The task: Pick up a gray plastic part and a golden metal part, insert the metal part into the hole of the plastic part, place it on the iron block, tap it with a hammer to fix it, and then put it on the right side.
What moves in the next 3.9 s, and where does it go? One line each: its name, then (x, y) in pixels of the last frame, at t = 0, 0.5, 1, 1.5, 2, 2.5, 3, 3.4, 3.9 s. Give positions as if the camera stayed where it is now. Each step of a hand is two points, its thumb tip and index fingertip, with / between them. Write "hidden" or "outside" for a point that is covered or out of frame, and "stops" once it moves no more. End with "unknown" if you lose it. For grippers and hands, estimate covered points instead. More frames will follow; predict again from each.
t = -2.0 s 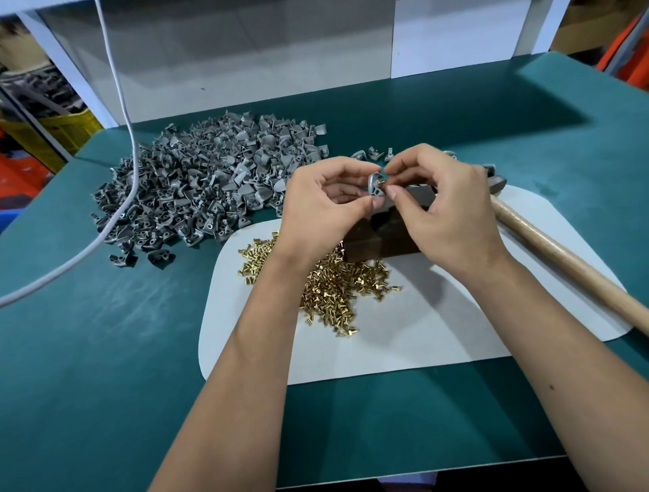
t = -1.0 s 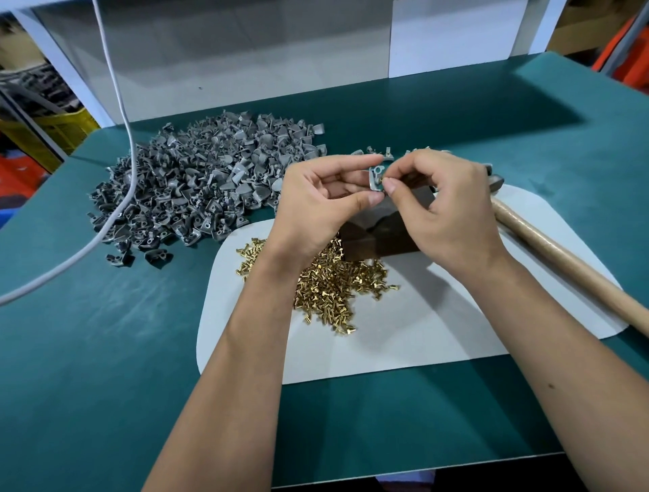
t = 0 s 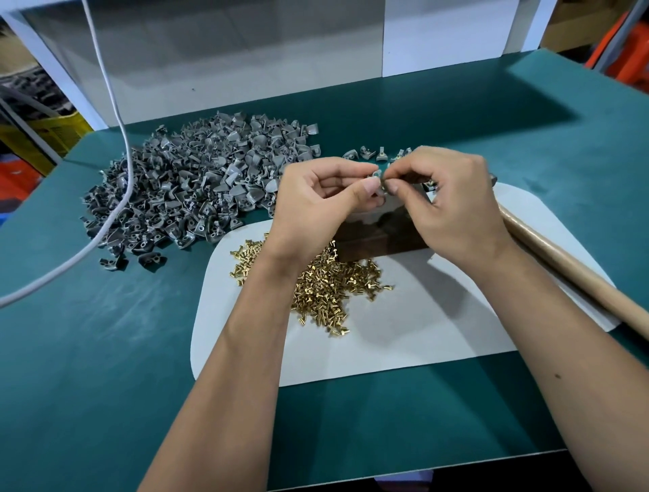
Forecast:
hammer with wooden handle: (556, 257) (463, 194) (456, 148) (406, 128) (394, 163) (397, 145) (392, 154) (414, 115) (394, 167)
gray plastic part: (380, 184) (378, 209) stops
left hand: (371, 195)/(369, 177) (368, 213)/(365, 211) (368, 213)/(366, 211) (367, 215)/(364, 211) (368, 215)/(365, 210) (367, 214)/(365, 210) (367, 215)/(366, 209) (367, 213)/(365, 208) (366, 214)/(361, 211)
right hand: (391, 181)/(387, 182) (478, 183)/(494, 186) (462, 159)/(473, 186) (404, 146)/(431, 175) (398, 168)/(421, 187) (395, 159)/(409, 176) (400, 157)/(418, 173) (404, 141)/(420, 161) (398, 175)/(418, 195)

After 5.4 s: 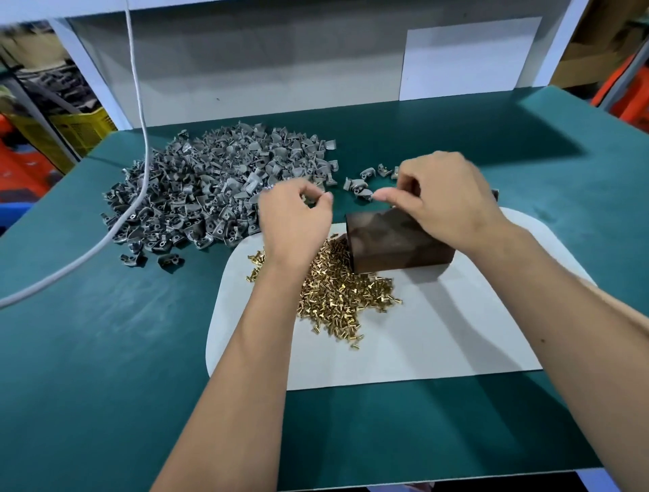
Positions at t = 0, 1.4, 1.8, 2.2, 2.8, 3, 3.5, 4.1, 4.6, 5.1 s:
gray plastic part: hidden hidden (298, 184) (373, 194) (388, 205) (385, 205) (392, 210) (386, 201) (392, 195) (385, 196)
left hand: (324, 194)/(328, 203) (225, 232)/(234, 224) (308, 181)/(307, 172) (381, 213)/(371, 189) (395, 223)/(380, 188) (390, 226)/(385, 196) (385, 222)/(396, 205) (395, 219)/(378, 196) (380, 195)/(383, 186) (385, 220)/(379, 187)
right hand: (373, 191)/(406, 200) (301, 228)/(296, 232) (372, 204)/(359, 195) (405, 199)/(413, 177) (399, 203)/(410, 183) (397, 204)/(413, 186) (404, 212)/(421, 195) (399, 201)/(397, 193) (402, 190)/(399, 192) (399, 197)/(397, 198)

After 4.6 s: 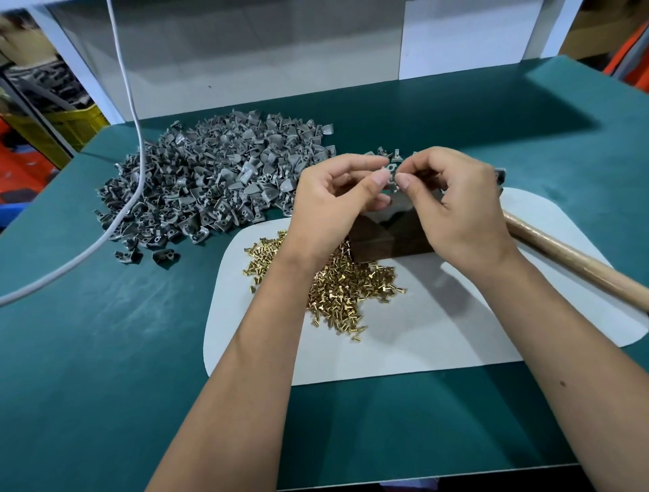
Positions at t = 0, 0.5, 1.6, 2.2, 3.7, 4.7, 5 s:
hammer with wooden handle: (568, 259) (568, 259) (568, 259) (611, 280) (419, 134) (426, 120) (422, 116)
gray plastic part: (391, 179) (384, 180) (390, 184) (388, 207) stops
small golden rivet: (391, 183) (389, 180) hidden (386, 205) stops
left hand: (379, 179)/(382, 169) (385, 206)/(378, 170) (395, 207)/(385, 180) (380, 213)/(369, 209) stops
right hand: (402, 172)/(400, 175) (399, 180)/(397, 182) (401, 183)/(397, 184) (460, 178)/(464, 175) (428, 137)/(439, 165) (425, 137)/(436, 159) (421, 131)/(434, 154)

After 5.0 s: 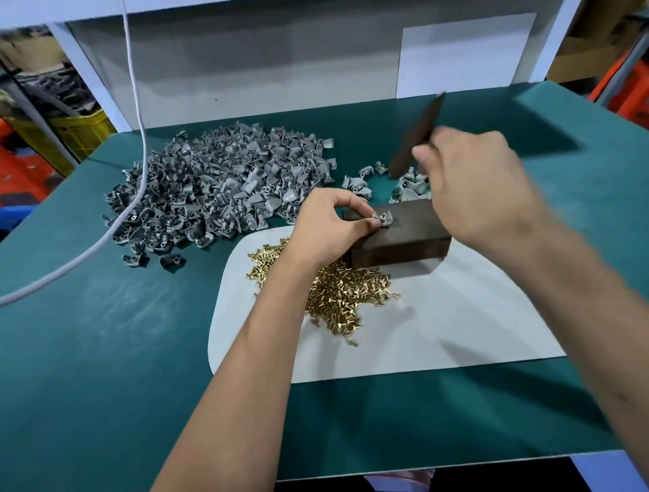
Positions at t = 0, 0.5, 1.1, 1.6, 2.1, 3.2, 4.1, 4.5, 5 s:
hammer with wooden handle: (417, 137) (403, 181) (430, 170) (407, 186) (470, 207) (455, 220) stops
left hand: (377, 223)/(371, 221) (375, 224)/(370, 222) (375, 217)/(377, 219) (371, 206)/(371, 209) (372, 211)/(374, 216) (292, 207)/(292, 200) (297, 219)/(305, 204) (290, 211)/(301, 205) (298, 208)/(305, 204)
right hand: (416, 150)/(427, 170) (410, 186)/(422, 209) (433, 177)/(441, 205) (409, 192)/(423, 214) (488, 221)/(494, 230) (359, 185)/(352, 173) (364, 173)/(369, 172) (383, 162)/(378, 166) (381, 167)/(377, 175)

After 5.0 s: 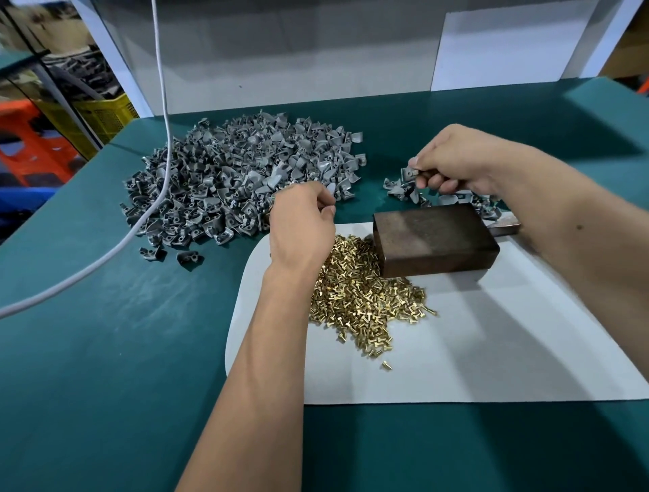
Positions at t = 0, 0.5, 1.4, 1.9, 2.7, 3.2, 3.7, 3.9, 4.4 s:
gray plastic part: hidden hidden hidden hidden hidden hidden (307, 185) (317, 183) (332, 183)
left hand: (325, 207)/(332, 203) (394, 190)/(396, 172) (354, 196)/(364, 182) (344, 181)/(351, 154) (304, 186)/(319, 172) (367, 188)/(365, 170) (296, 188)/(307, 180) (311, 190)/(313, 182) (324, 182)/(328, 184)
right hand: (417, 166)/(412, 175) (442, 160)/(434, 171) (430, 174)/(423, 182) (450, 161)/(432, 174) (405, 166)/(411, 173) (380, 190)/(362, 142) (351, 261)/(356, 255) (354, 258)/(355, 260) (340, 251)/(340, 256)

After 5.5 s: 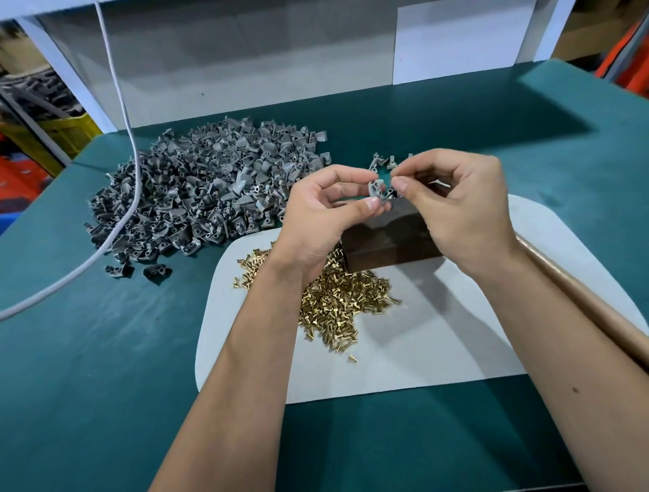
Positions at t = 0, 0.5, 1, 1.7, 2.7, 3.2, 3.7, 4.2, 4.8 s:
gray plastic part: (379, 190) (377, 188) (377, 189) (365, 180) (390, 178) (390, 184) (391, 189) (388, 188) (384, 186)
left hand: (376, 210)/(372, 185) (374, 208)/(373, 185) (377, 211)/(373, 185) (366, 201)/(362, 177) (380, 193)/(381, 179) (386, 199)/(387, 186) (389, 204)/(392, 192) (391, 205)/(387, 192) (387, 202)/(387, 185)
right hand: (395, 178)/(392, 172) (389, 186)/(394, 171) (390, 193)/(401, 188) (388, 188)/(390, 168) (403, 170)/(396, 174) (405, 180)/(399, 181) (406, 186)/(400, 188) (403, 185)/(395, 190) (413, 169)/(396, 192)

